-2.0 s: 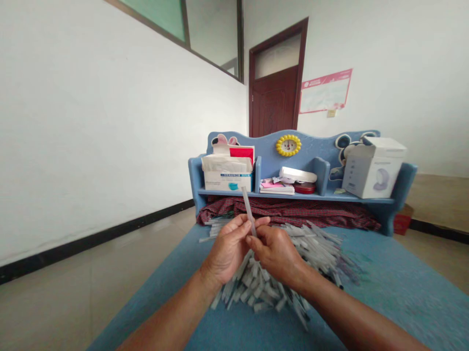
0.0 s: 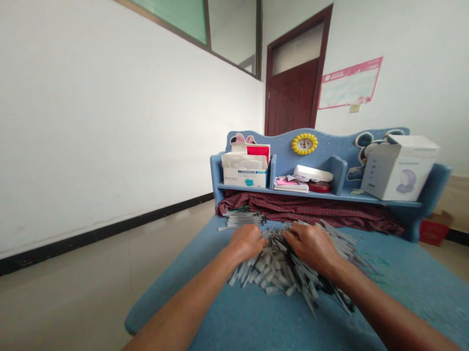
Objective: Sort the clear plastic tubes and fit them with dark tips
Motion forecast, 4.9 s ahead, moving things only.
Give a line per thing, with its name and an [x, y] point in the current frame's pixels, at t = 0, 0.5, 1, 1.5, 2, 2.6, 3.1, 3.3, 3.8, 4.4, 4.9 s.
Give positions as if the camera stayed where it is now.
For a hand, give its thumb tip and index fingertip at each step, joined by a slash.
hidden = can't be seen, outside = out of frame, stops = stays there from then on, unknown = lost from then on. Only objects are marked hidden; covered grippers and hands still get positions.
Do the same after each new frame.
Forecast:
clear plastic tube: hidden hidden hidden [293, 239] [293, 240] [294, 240] [294, 241] [295, 241] [293, 244] [266, 221] [259, 219]
thin refill with dark tip: hidden hidden hidden hidden hidden hidden hidden hidden [314, 236] [317, 221] hidden
left hand: [266, 241]/[259, 247] [241, 225]/[244, 230] [240, 228]/[242, 231] [285, 241]/[288, 243] [286, 242]/[287, 245] [286, 241]/[288, 243] [287, 243]/[288, 246] [287, 243]/[288, 246] [286, 244]/[289, 250] [265, 224]/[265, 228] [262, 224]/[262, 227]
right hand: [287, 232]/[293, 242] [301, 261]/[303, 271] [303, 259]/[304, 268] [309, 240]/[320, 259] [305, 245]/[306, 245] [306, 240]/[309, 250] [305, 240]/[306, 249] [305, 241]/[310, 255] [309, 241]/[312, 242] [327, 221]/[329, 220] [315, 241]/[309, 242]

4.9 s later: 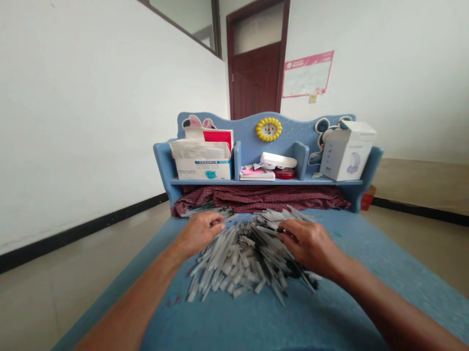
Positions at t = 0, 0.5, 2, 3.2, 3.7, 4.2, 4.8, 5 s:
clear plastic tube: [224, 220] [225, 211] [217, 212] hidden hidden hidden hidden hidden
clear plastic tube: hidden hidden hidden hidden [228, 219] [260, 235] [262, 240] [263, 239]
left hand: [227, 226]/[227, 228] [231, 218]/[228, 216] [223, 203]/[221, 211] [210, 231]/[212, 234] [223, 226]/[225, 229] [250, 240]/[253, 242] [253, 243]/[255, 248] [252, 242]/[256, 248]
right hand: [283, 236]/[278, 237] [310, 260]/[306, 259] [241, 248]/[250, 261] [261, 282]/[267, 297] [275, 236]/[283, 254] [277, 230]/[288, 252] [278, 236]/[284, 244] [277, 238]/[279, 236]

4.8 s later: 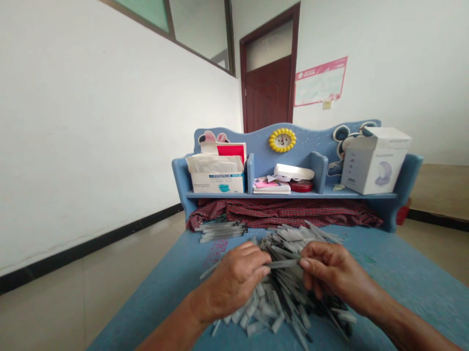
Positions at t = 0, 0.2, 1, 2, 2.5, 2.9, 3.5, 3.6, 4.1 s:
clear plastic tube: [278, 264] [280, 263] [280, 259] [281, 267] [280, 266] [256, 260] [240, 233] stops
left hand: [268, 268]/[271, 274] [268, 268]/[272, 274] [268, 265]/[272, 271] [269, 271]/[269, 290] [268, 271]/[273, 284] [248, 264]/[249, 271] [241, 243]/[242, 241] [243, 242]/[244, 241] [247, 239]/[244, 237]
right hand: [297, 262]/[305, 271] [296, 264]/[299, 260] [294, 259]/[297, 257] [297, 257]/[302, 267] [299, 261]/[296, 263] [309, 247]/[314, 259] [291, 266]/[290, 275] [296, 264]/[294, 272] [330, 289]/[328, 296]

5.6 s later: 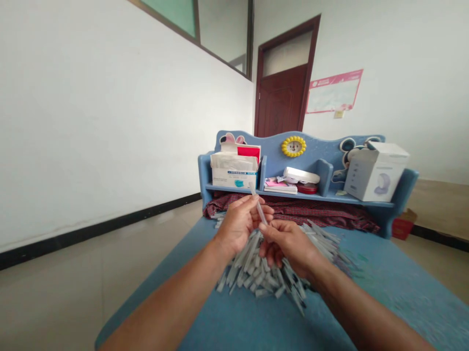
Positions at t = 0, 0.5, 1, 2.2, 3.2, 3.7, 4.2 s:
left hand: [260, 199]/[263, 202] [238, 172]/[239, 178] [249, 238]/[244, 245] [227, 232]/[229, 236] [269, 238]/[269, 240] [270, 241]/[266, 250] [270, 241]/[261, 256]
right hand: [259, 224]/[265, 239] [256, 234]/[263, 260] [259, 231]/[269, 232] [282, 246]/[290, 263] [290, 225]/[301, 245] [291, 238]/[296, 243] [290, 234]/[299, 245]

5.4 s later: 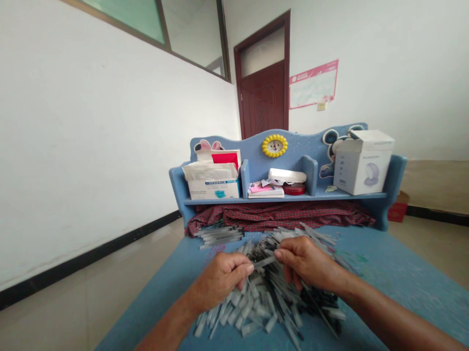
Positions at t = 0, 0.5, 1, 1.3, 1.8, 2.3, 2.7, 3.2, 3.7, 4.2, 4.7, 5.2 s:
clear plastic tube: [262, 262] [259, 265] [252, 260] [219, 244] [235, 234] [234, 237] [240, 250] [236, 238] hidden hidden hidden hidden
thin refill with dark tip: hidden [275, 253] [274, 248] [273, 235] hidden hidden hidden hidden hidden hidden hidden hidden
left hand: [254, 267]/[244, 288] [253, 266]/[248, 284] [245, 268]/[241, 275] [219, 252]/[214, 257] [236, 243]/[236, 248] [242, 246]/[239, 242] [247, 253]/[244, 249] [238, 230]/[243, 234] [213, 193]/[212, 202] [240, 259]/[232, 273] [237, 252]/[233, 259] [222, 251]/[223, 252]
right hand: [272, 253]/[284, 267] [280, 263]/[281, 259] [283, 246]/[285, 240] [293, 236]/[290, 233] [286, 260]/[285, 264] [328, 287]/[319, 289] [308, 276]/[309, 280] [238, 262]/[249, 282] [219, 261]/[220, 290] [246, 246]/[259, 250] [263, 254]/[272, 267] [288, 263]/[295, 279]

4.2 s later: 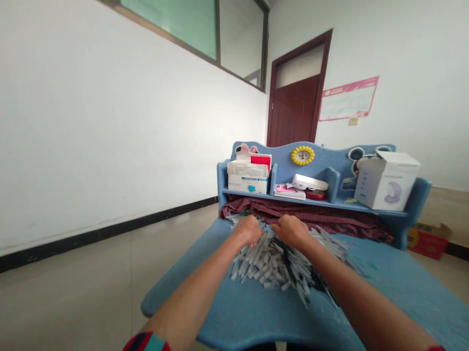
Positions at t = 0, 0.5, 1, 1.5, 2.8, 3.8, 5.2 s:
left hand: [265, 234]/[260, 239] [262, 230]/[259, 234] [247, 230]/[248, 231] [248, 226]/[249, 228] [282, 237]/[281, 241] [282, 236]/[281, 239] [287, 247]/[284, 248]
right hand: [271, 225]/[279, 232] [284, 231]/[289, 243] [303, 241]/[307, 254] [304, 240]/[307, 253] [301, 239]/[305, 239] [303, 229]/[303, 243] [301, 238]/[303, 240]

